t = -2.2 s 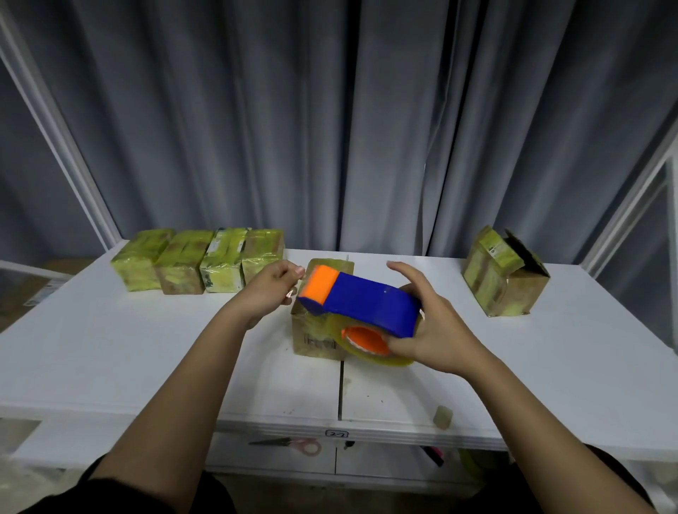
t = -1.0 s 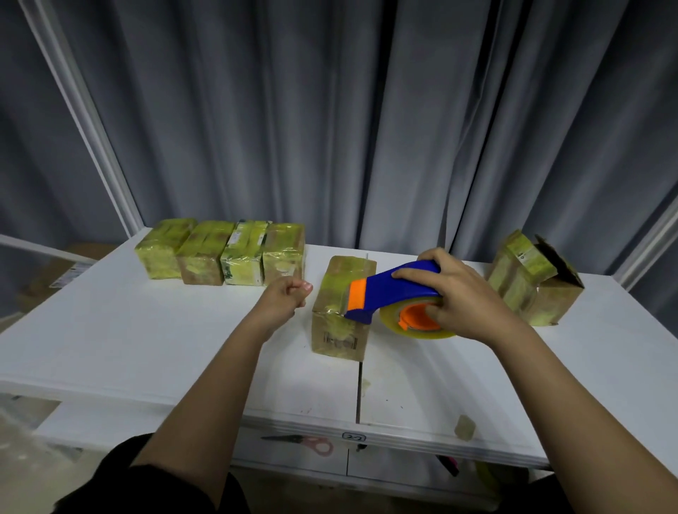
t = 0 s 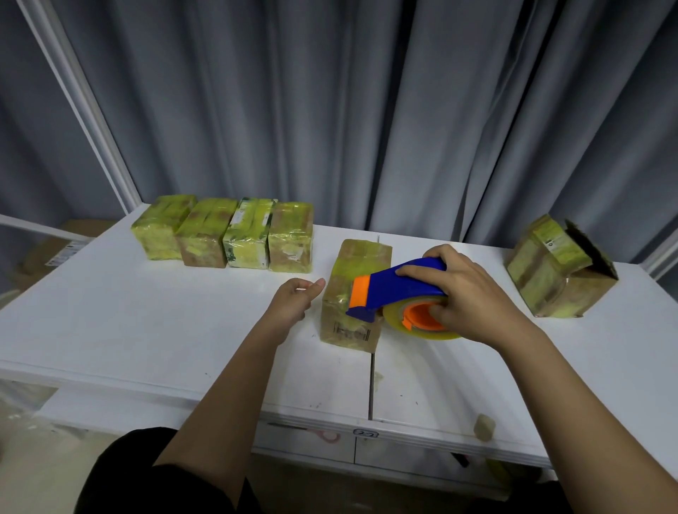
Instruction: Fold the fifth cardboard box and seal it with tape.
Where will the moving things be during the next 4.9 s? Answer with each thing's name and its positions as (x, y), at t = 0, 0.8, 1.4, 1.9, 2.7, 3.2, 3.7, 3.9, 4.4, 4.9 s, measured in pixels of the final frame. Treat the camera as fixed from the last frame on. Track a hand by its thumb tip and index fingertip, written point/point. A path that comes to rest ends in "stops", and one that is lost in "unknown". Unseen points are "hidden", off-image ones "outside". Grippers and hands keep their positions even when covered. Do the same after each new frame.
blue and orange tape dispenser: (408, 298) (405, 304) (405, 309) (401, 313) (418, 339) (411, 357) (398, 357) (401, 359) (404, 370) (408, 370)
yellow-taped cardboard box with barcode: (356, 296) (359, 296) (369, 289) (373, 286) (380, 285) (382, 285) (385, 285) stops
left hand: (322, 279)/(315, 289) (342, 271)/(358, 273) (390, 334)/(344, 283) (374, 324)/(337, 275) (376, 320)/(349, 265) (373, 320)/(347, 259) (364, 311)/(352, 262) (364, 311)/(351, 275) (372, 312)/(356, 263) (368, 310)/(362, 261)
right hand: (428, 302)/(400, 265) (429, 308)/(403, 267) (413, 325)/(397, 271) (407, 330)/(402, 283) (423, 366)/(422, 303) (425, 350)/(425, 318) (402, 340)/(392, 349) (403, 345)/(396, 352) (405, 343)/(397, 327) (401, 327)/(396, 311)

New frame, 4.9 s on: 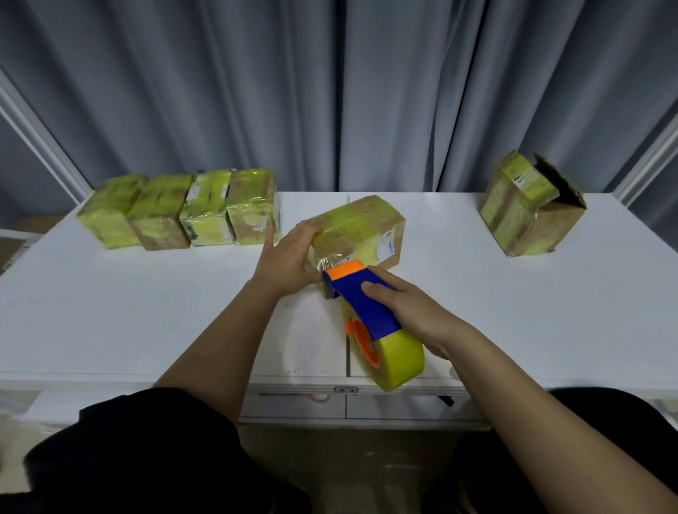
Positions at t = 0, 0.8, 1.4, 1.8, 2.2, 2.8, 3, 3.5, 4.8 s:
blue and orange tape dispenser: (374, 323) (373, 342) (364, 325) (391, 303) (402, 287) (397, 265) (398, 259) (424, 250) (417, 289)
yellow-taped cardboard box with barcode: (355, 242) (359, 242) (355, 238) (325, 231) (321, 239) stops
left hand: (336, 270)/(325, 221) (327, 263)/(324, 222) (340, 257)/(323, 217) (345, 261)/(297, 249) (331, 232)/(316, 218) (328, 231)/(323, 217) stops
right hand: (362, 282)/(357, 266) (365, 305)/(363, 285) (352, 285)/(352, 273) (381, 283)/(372, 259) (378, 268)/(387, 253) (366, 251)/(376, 245) (370, 249)/(376, 240) (418, 233)/(424, 221) (345, 245)/(334, 246)

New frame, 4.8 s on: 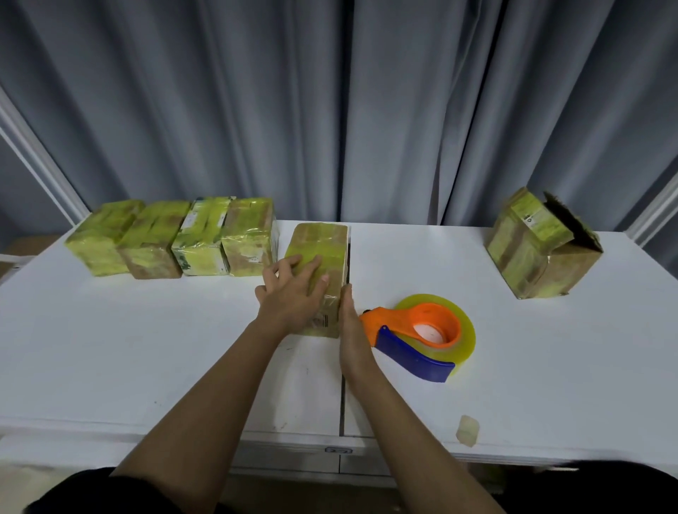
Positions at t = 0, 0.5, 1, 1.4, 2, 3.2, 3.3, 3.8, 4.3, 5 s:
yellow-taped cardboard box with barcode: (316, 278) (315, 279) (315, 278) (313, 276) (315, 280) (308, 279) (306, 280) (306, 279) (308, 278) (306, 236)
left hand: (325, 272)/(320, 256) (312, 254)/(307, 252) (275, 308)/(283, 284) (321, 347)/(289, 298) (310, 273)/(312, 249) (313, 289)/(315, 264) (312, 287)/(314, 262) (312, 287)/(315, 262) (310, 283)/(312, 253) (275, 265)/(285, 237)
right hand: (342, 288)/(331, 286) (339, 303)/(334, 269) (333, 272)/(308, 265) (335, 276)/(307, 266) (334, 275)/(314, 254) (329, 297)/(354, 264) (316, 307)/(350, 268) (346, 317)/(331, 292) (327, 298)/(329, 259) (315, 244)/(319, 218)

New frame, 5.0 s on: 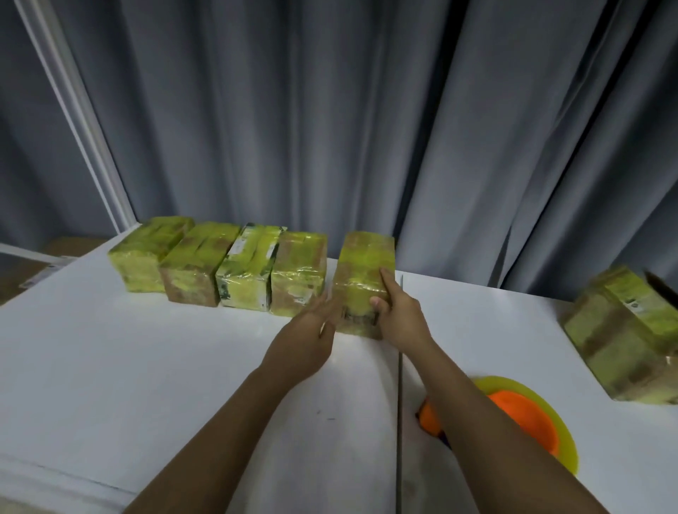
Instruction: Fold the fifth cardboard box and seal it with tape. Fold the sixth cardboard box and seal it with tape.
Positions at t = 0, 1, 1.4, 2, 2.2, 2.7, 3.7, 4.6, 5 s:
blue and orange tape dispenser: (506, 429) (506, 429) (506, 429) (506, 429) (506, 429) (506, 429) (495, 421) (563, 387) (589, 384)
yellow-taped cardboard box with barcode: (363, 284) (352, 273) stops
yellow-taped cardboard box with small white label: (629, 336) (629, 334) (585, 285) (312, 387) (307, 400) (309, 393) (313, 388) (428, 405) (428, 405)
left hand: (331, 315)/(346, 284) (565, 332)/(572, 313) (519, 307)/(501, 272) (269, 407)/(253, 411) (261, 420)/(244, 405) (260, 374)/(225, 336) (366, 430)/(326, 327) (530, 310)/(519, 309) (533, 267)/(515, 286)
right hand: (374, 295)/(381, 266) (652, 331)/outside (650, 307)/(654, 293) (374, 408)/(370, 407) (360, 431)/(366, 400) (371, 391)/(383, 361) (474, 443)/(487, 391) (581, 425)/(598, 345) (619, 399)/(618, 339)

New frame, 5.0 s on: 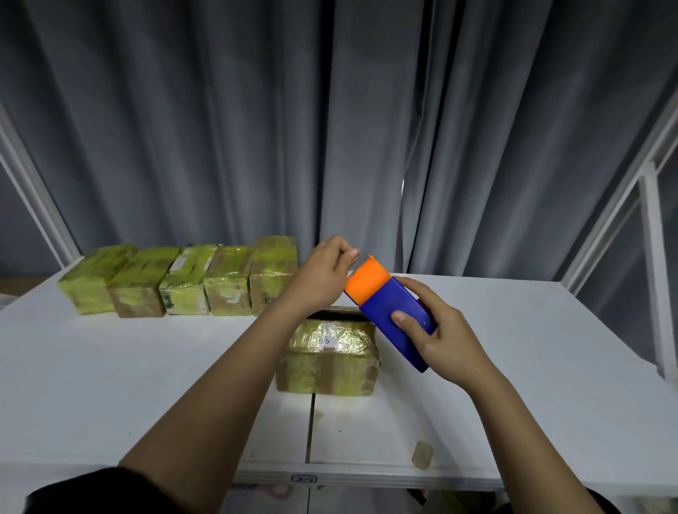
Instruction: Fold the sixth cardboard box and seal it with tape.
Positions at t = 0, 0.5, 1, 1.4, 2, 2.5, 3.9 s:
blue and orange tape dispenser: (392, 309) (399, 289) (416, 246) (374, 235) (374, 273) (365, 295) (348, 305)
left hand: (355, 246)/(349, 259) (356, 220)/(351, 237) (373, 166)/(369, 187) (324, 167)/(318, 188) (275, 243)/(273, 261) (290, 336)/(287, 292) (262, 319)/(262, 323)
right hand: (394, 310)/(393, 278) (406, 274)/(416, 262) (411, 274)/(445, 226) (376, 268)/(388, 204) (385, 275)/(354, 231) (368, 292)/(338, 257) (351, 301)/(317, 275)

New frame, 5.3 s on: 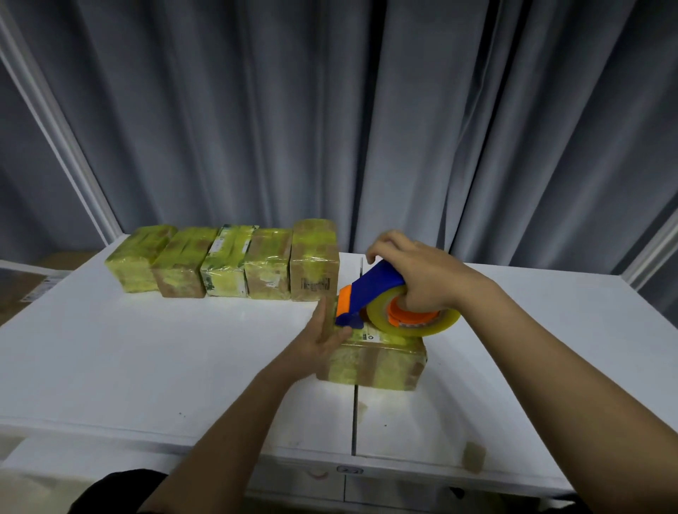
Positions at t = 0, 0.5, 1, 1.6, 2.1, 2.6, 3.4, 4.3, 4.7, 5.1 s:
blue and orange tape dispenser: (395, 300) (395, 298) (394, 302) (441, 361) (444, 378) (429, 385) (467, 432) (451, 418) (452, 419) (437, 410)
yellow-taped cardboard box with small white label: (373, 351) (367, 342) (373, 343) (373, 334) (372, 333) (369, 325) (376, 328) (374, 327) (378, 324) (375, 316)
left hand: (349, 327)/(337, 296) (341, 298)/(342, 287) (379, 327)/(350, 287) (375, 330)/(358, 283) (378, 320)/(382, 289) (368, 311)/(371, 289) (365, 311)/(378, 292) (392, 302)/(398, 282) (407, 301)/(390, 285) (403, 317)/(395, 289)
right hand: (396, 298)/(367, 260) (389, 264)/(378, 247) (383, 252)/(373, 260) (444, 305)/(432, 301) (446, 351)/(434, 329) (430, 351)/(423, 359) (470, 387)/(452, 380) (451, 378)/(438, 369) (449, 381)/(438, 371) (430, 378)/(423, 367)

